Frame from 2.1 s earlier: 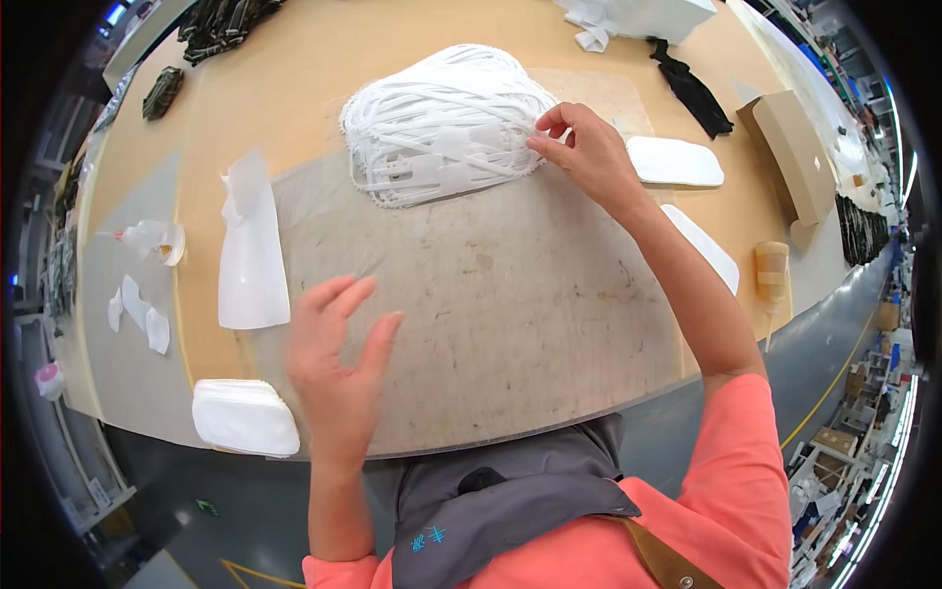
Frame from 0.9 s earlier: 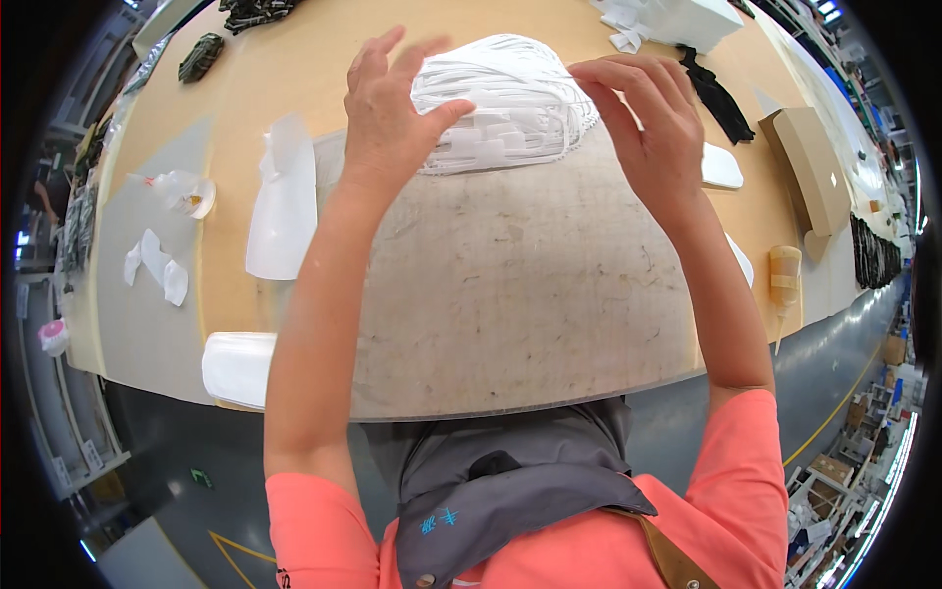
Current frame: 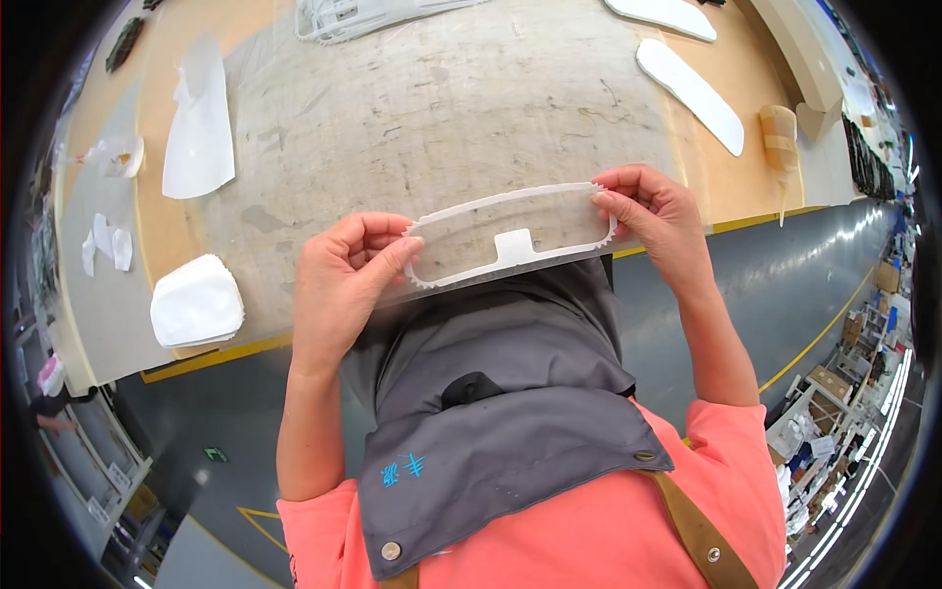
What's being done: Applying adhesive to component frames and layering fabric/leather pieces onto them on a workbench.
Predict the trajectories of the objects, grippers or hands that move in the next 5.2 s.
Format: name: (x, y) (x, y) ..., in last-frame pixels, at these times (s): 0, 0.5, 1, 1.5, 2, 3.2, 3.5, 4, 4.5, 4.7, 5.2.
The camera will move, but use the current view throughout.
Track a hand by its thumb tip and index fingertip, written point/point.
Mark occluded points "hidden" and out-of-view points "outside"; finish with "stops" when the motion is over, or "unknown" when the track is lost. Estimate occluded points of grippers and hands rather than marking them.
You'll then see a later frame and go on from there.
white oval frame with tab: hidden hidden hidden hidden outside outside outside (456, 101) (496, 165) stops
left hand: (410, 240)/(406, 226) (404, 246)/(396, 224) (489, 316)/(452, 210) (470, 276)/(407, 169) (437, 235)/(377, 155) (334, 15)/(327, 14) outside (343, 95)/(347, 87) (399, 157)/(395, 147) (394, 164)/(386, 147) (474, 224)/(422, 119)
right hand: (603, 194)/(596, 186) (590, 203)/(585, 191) (542, 281)/(560, 168) outside outside outside outside (580, 46)/(574, 40) (589, 121)/(585, 112) (583, 123)/(579, 116) (514, 220)/(521, 95)

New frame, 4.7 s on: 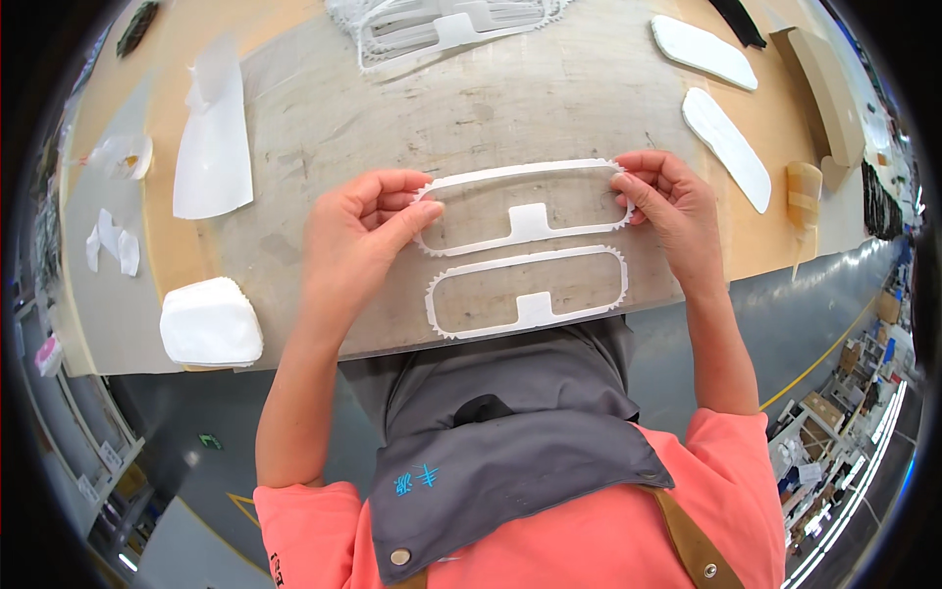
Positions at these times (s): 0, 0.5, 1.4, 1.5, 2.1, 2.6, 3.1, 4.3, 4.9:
white oval frame with tab: (455, 24) (455, 24) (454, 23) (453, 22) (410, 19) (397, 16) (396, 4) outside outside
left hand: (429, 204)/(419, 181) (505, 271)/(460, 157) (456, 222)/(398, 131) (456, 217)/(396, 125) (363, 60)/(326, 23) (374, 29)/(361, 8) (374, 22)/(369, 8) (399, 25)/outside (357, 41)/(354, 18)
right hand: (623, 175)/(618, 164) (547, 274)/(568, 146) outside outside (409, 11)/(413, 1) (415, 6)/outside (400, 9)/outside outside outside

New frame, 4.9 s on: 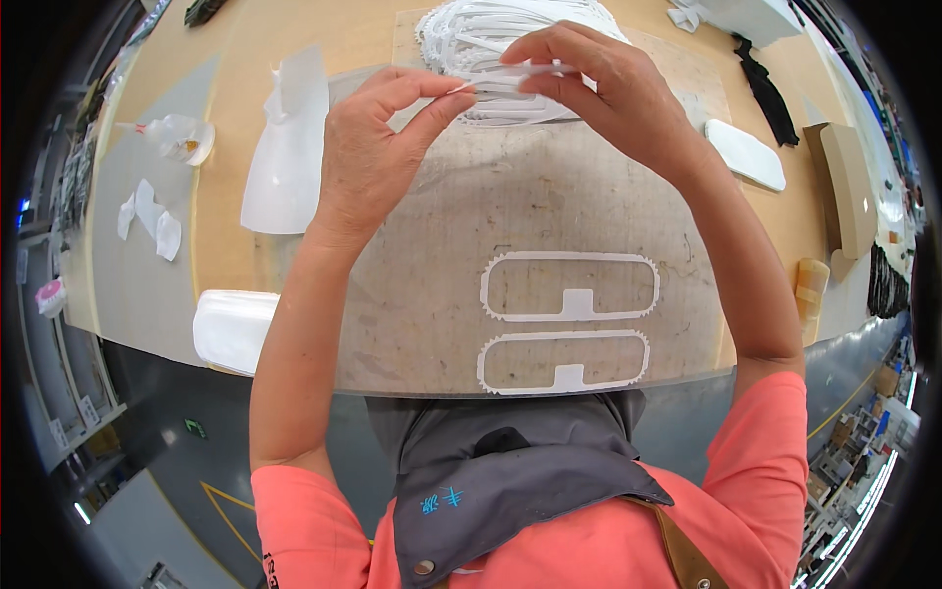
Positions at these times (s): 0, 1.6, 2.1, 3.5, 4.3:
white oval frame with tab: (512, 80) (579, 217) stops
amber glue squeeze bottle: (811, 284) (811, 284) (811, 284) (761, 306) (711, 286)
left hand: (461, 107)/(459, 81) (516, 218)/(484, 132) (603, 291)/(596, 169) (492, 375)/(434, 270) (556, 309)/(544, 254)
right hand: (524, 83)/(527, 73) (647, 203)/(674, 150) (823, 254)/(839, 212) (779, 321)/(766, 284) (706, 339)/(745, 238)

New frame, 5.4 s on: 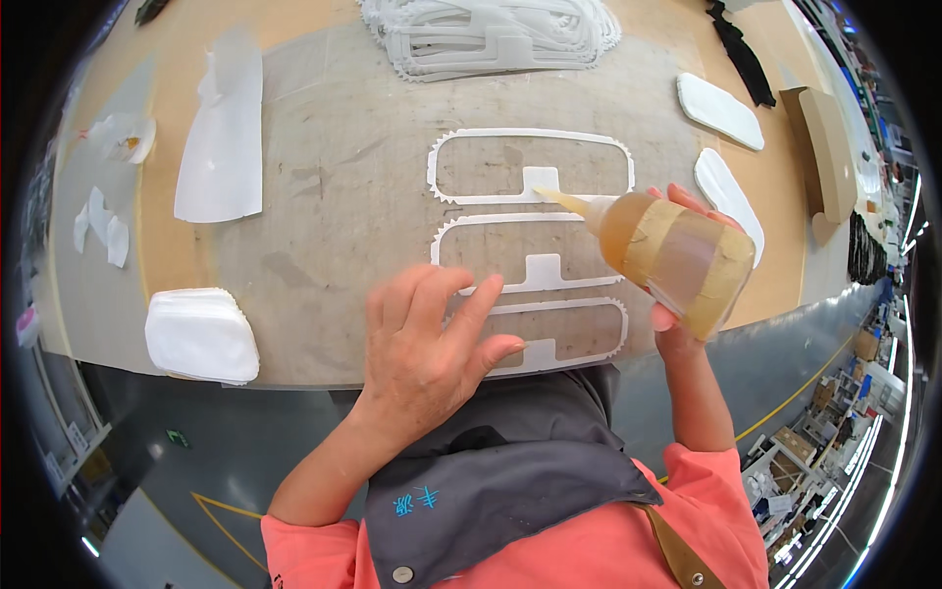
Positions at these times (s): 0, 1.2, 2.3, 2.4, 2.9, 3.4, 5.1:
amber glue squeeze bottle: (674, 258) (673, 389) (758, 306) (758, 360) (654, 442) (657, 388) (573, 439)
left hand: (517, 343)/(493, 281) (510, 407)/(498, 369) (513, 429)/(495, 390) (506, 426)/(492, 393) (508, 427)/(495, 397) (508, 435)/(494, 400) unknown
right hand: (631, 330)/(711, 205) (622, 423)/(724, 308) (792, 326)/(756, 252) (783, 393)/(769, 299) (610, 464)/(694, 367) (698, 403)/(675, 312) (571, 476)/(632, 340)

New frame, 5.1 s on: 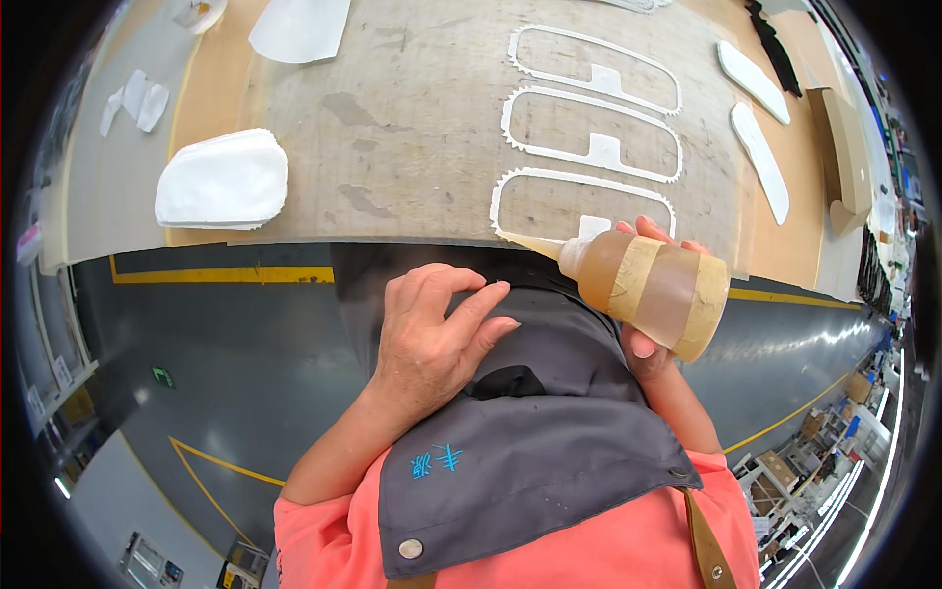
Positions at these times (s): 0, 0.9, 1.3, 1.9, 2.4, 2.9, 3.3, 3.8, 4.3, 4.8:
amber glue squeeze bottle: (649, 289) (636, 291) (662, 280) (706, 296) (739, 298) (758, 300) (758, 319) (746, 328) (720, 323) (692, 317)
right hand: (628, 368)/(685, 233) (569, 362)/(680, 254) (587, 348)/(694, 245) (649, 356)/(744, 267) (703, 339)/(770, 265) (754, 336)/(780, 275) (753, 352)/(781, 289) (745, 361)/(766, 299) (716, 363)/(743, 285) (690, 366)/(721, 269)

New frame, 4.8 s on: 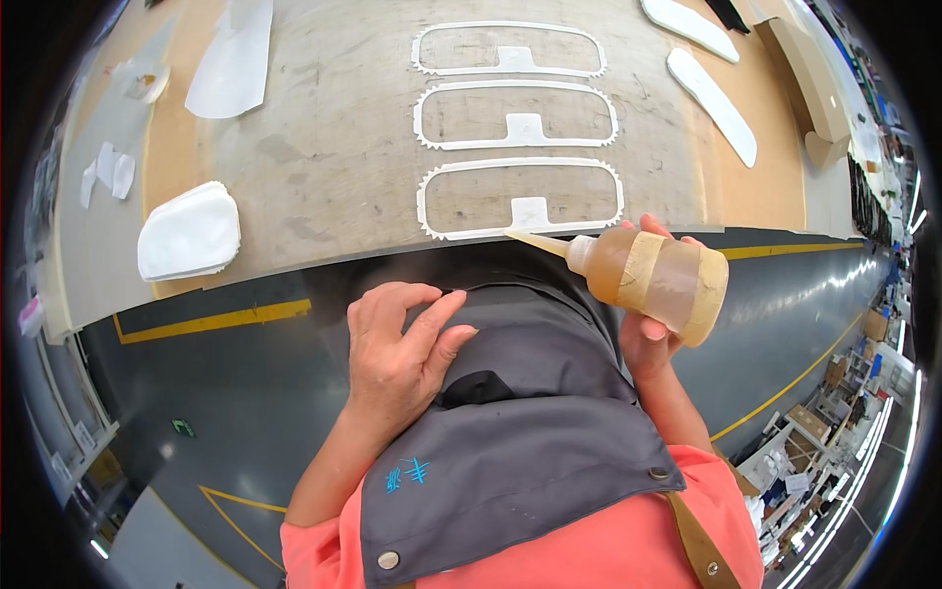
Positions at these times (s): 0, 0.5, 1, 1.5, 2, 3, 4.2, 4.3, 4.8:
amber glue squeeze bottle: (655, 281) (724, 182) (657, 182) (615, 176) (593, 164) (593, 134) (720, 173) (724, 174) (736, 194)
left hand: (471, 330)/(458, 297) (457, 314)/(445, 286) unknown
right hand: (655, 335)/(685, 225) (757, 214)/(727, 142) (657, 227)/(677, 130) (606, 233)/(649, 120) (568, 256)/(631, 106) (540, 232)/(629, 84) (701, 205)/(750, 144) (710, 205)/(752, 144) (732, 224)/(765, 167)

